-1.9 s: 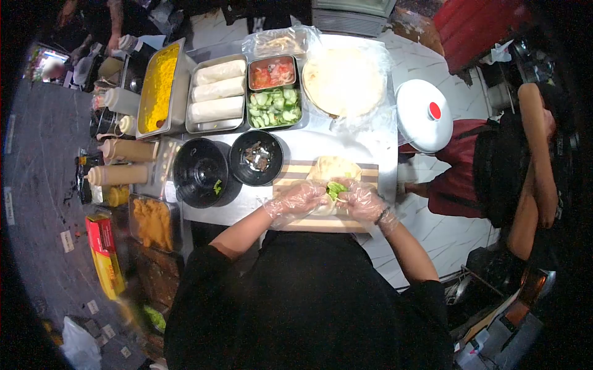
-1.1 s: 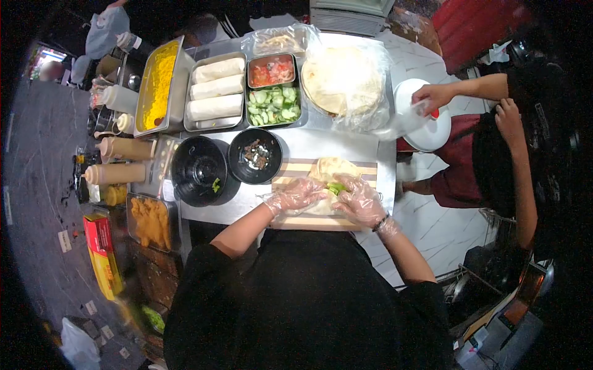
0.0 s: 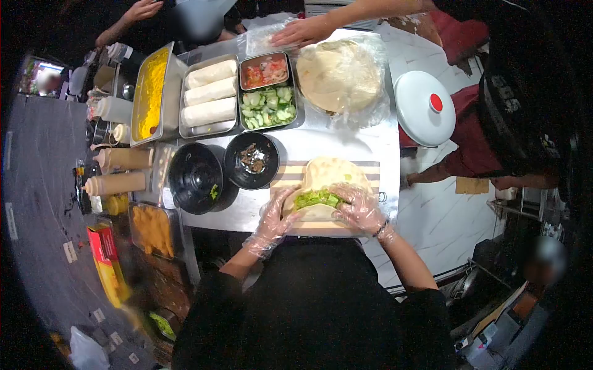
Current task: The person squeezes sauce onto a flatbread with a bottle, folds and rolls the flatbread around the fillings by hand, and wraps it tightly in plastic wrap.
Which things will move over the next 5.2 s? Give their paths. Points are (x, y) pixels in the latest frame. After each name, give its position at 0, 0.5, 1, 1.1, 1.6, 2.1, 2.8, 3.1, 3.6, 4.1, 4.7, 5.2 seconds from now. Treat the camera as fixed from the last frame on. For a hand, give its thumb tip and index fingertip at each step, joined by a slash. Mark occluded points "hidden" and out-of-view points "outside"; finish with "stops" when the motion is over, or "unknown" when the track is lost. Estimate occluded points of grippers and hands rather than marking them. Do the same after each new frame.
flatbread with lettuce and fillings: (326, 191) (328, 203) (332, 196) (332, 195) (331, 193) (330, 188) (329, 188) (328, 190) (329, 194) stops
left hand: (301, 213)/(295, 187) (303, 180)/(299, 173) (304, 166)/(301, 163) (305, 166)/(301, 160) (322, 201)/(325, 173) (324, 201)/(329, 182) (311, 192)/(321, 176) (323, 206)/(314, 178) (328, 201)/(322, 182) (325, 220)/(329, 183) (323, 212)/(330, 185) (325, 213)/(331, 184)
right hand: (335, 213)/(340, 205) (360, 198)/(365, 180) (361, 172)/(362, 168) (362, 170)/(364, 166) (342, 203)/(340, 173) (342, 203)/(333, 181) (347, 195)/(341, 176) (340, 202)/(343, 176) (336, 199)/(339, 180) (335, 214)/(330, 187) (335, 210)/(331, 186) (335, 215)/(332, 185)

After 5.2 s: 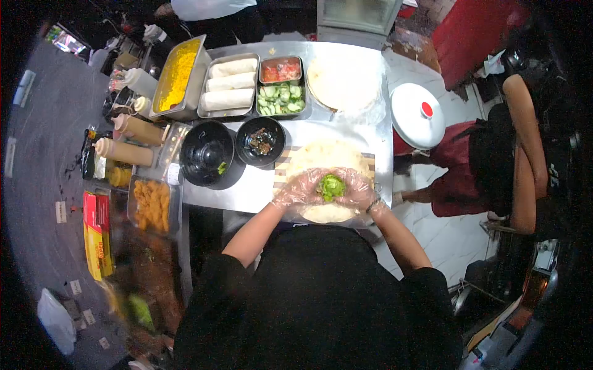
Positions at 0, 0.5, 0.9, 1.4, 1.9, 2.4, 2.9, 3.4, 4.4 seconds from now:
left hand: (324, 198)/(331, 169) (313, 205)/(316, 177) (341, 204)/(335, 197) (368, 200)/(368, 201) (342, 163)/(342, 157) (323, 130)/(294, 112) (318, 133)/(283, 102) (305, 203)/(307, 184) (325, 192)/(321, 187)
right hand: (333, 197)/(332, 169) (349, 203)/(350, 184) (353, 177)/(365, 164) (365, 139)/(382, 122) (394, 136)/(396, 125) (321, 186)/(323, 173) (300, 202)/(302, 198) (340, 222)/(335, 208) (339, 192)/(335, 172)

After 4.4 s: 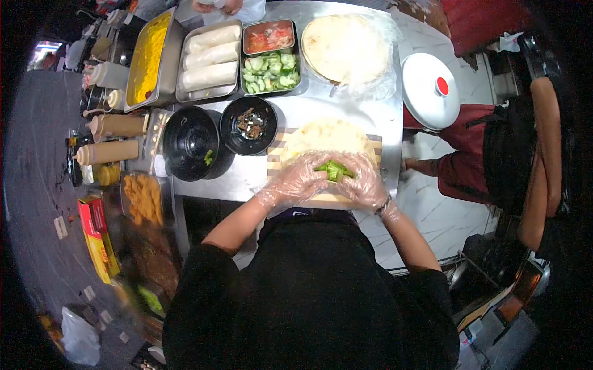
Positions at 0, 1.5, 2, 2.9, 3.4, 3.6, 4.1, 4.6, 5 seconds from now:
left hand: (325, 184)/(320, 178) (325, 182)/(321, 177) (330, 181)/(326, 176) (319, 190)/(316, 176) (289, 169)/(278, 155) (294, 174)/(287, 157) (314, 181)/(297, 148) (311, 184)/(315, 156) (298, 178)/(309, 163)
right hand: (340, 183)/(336, 161) (373, 162)/(365, 146) (372, 166)/(366, 147) (364, 181)/(379, 160) (371, 178)/(373, 163) (373, 181)/(372, 164) (352, 185)/(365, 155) (356, 183)/(359, 155) (361, 181)/(357, 159)

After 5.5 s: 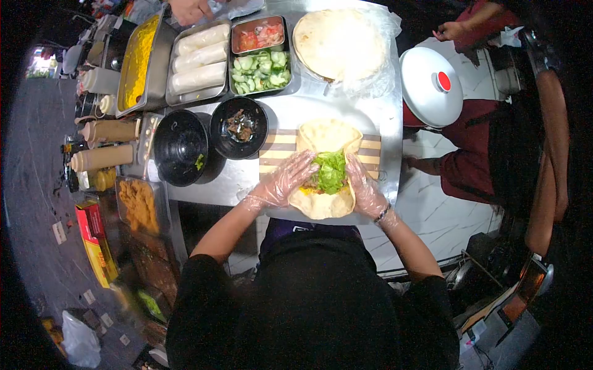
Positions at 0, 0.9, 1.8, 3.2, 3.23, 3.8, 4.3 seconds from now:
flatbread with lettuce and fillings: (327, 170) (330, 161) (329, 159) stops
left hand: (304, 194)/(317, 164) (313, 183)/(314, 165) (318, 184)/(306, 174) (318, 165)/(316, 154) (318, 165)/(316, 154) (319, 159)/(322, 142) (330, 165)/(331, 149)
right hand: (343, 188)/(344, 162) (341, 188)/(347, 178) (341, 185)/(350, 178) (336, 178)/(342, 168) (335, 178)/(342, 169) (335, 168)/(335, 154) (336, 168)/(336, 156)

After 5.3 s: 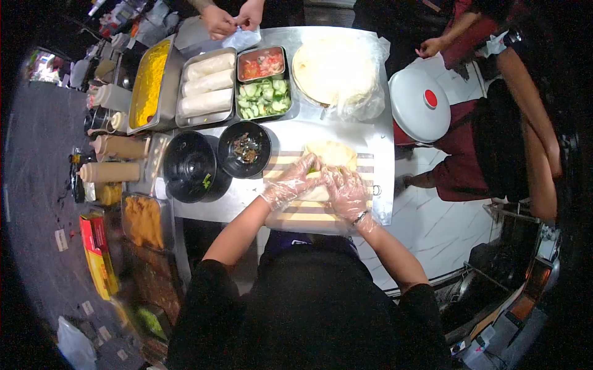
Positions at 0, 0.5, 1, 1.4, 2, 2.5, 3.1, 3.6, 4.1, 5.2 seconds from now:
flatbread with lettuce and fillings: (327, 172) (326, 171) (325, 171) (325, 172) (326, 172) (323, 189) (323, 188) (323, 187) (323, 187) (329, 188)
left hand: (326, 176)/(320, 165) (318, 199)/(318, 171) (322, 198)/(318, 166) (314, 194)/(320, 167) (317, 192)/(320, 171) (318, 210)/(319, 191) (320, 207)/(319, 188) (320, 208)/(316, 190) (316, 203)/(317, 185) (326, 210)/(331, 182)
right hand: (324, 202)/(324, 168) (322, 200)/(324, 168) (318, 202)/(324, 166) (322, 200)/(327, 164) (321, 198)/(327, 167) (322, 213)/(324, 188) (320, 211)/(325, 188) (325, 212)/(325, 183) (327, 207)/(325, 184) (364, 197)/(359, 195)

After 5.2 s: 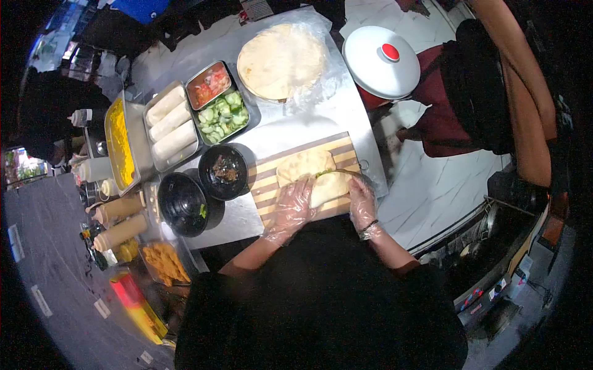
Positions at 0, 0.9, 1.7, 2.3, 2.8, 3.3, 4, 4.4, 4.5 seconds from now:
flatbread with lettuce and fillings: (313, 179) (308, 182) (308, 182) (308, 183) (306, 183) (301, 186) stops
left hand: (318, 201)/(312, 175) (320, 204)/(317, 169) (317, 206)/(310, 172) (318, 201)/(305, 163) (314, 207)/(286, 160) (297, 206)/(263, 197) (282, 210)/(273, 211) (280, 203)/(276, 198) (282, 202)/(276, 198)
right hand: (351, 177)/(347, 175) (332, 195)/(338, 176) (317, 200)/(313, 162) (316, 203)/(309, 168) (312, 206)/(300, 174) stops

